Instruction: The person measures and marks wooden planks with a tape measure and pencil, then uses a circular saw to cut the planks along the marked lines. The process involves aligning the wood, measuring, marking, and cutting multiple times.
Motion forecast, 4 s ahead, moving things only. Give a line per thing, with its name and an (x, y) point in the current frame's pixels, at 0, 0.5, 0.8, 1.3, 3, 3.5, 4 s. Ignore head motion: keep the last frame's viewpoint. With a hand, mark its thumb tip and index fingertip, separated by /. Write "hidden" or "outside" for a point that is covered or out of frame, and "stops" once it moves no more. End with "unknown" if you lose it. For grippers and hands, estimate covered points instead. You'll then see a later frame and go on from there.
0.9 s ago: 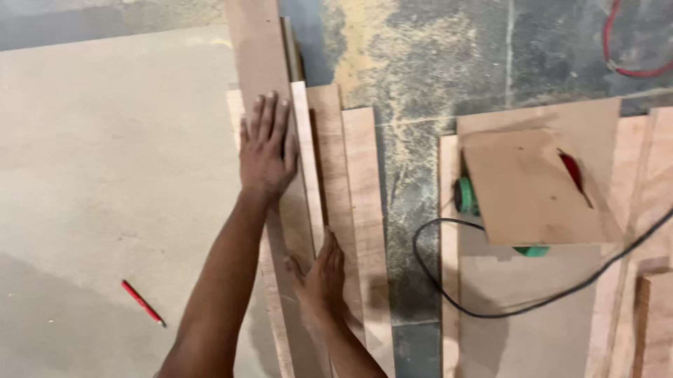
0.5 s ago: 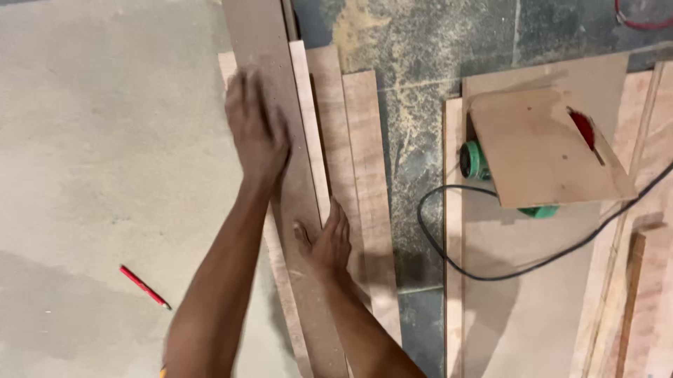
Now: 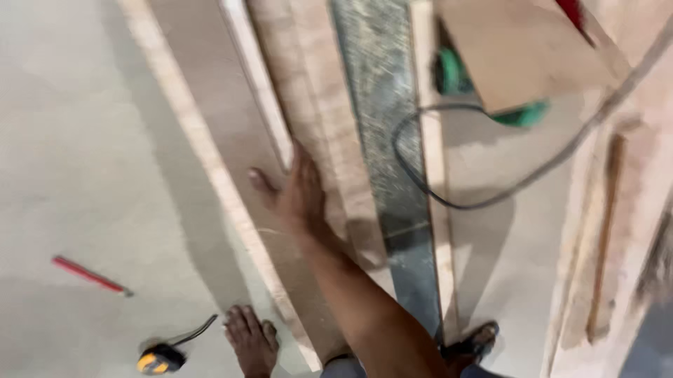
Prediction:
long brown wooden plank: (240, 131) (163, 190) (269, 175) (294, 193) (401, 282) stops
yellow and black tape measure: (160, 359) (160, 359) (160, 359) (160, 359) hidden (313, 372) (244, 363)
left hand: (266, 321)/(245, 306) (288, 329)/(270, 311) (255, 294)/(235, 274) (226, 288)/(201, 273) unknown
right hand: (251, 177)/(298, 141) (249, 201)/(285, 155) (271, 268)/(302, 217) (330, 310)/(361, 285) (358, 327)/(371, 297) (321, 330)/(313, 314) (343, 279)/(342, 273)

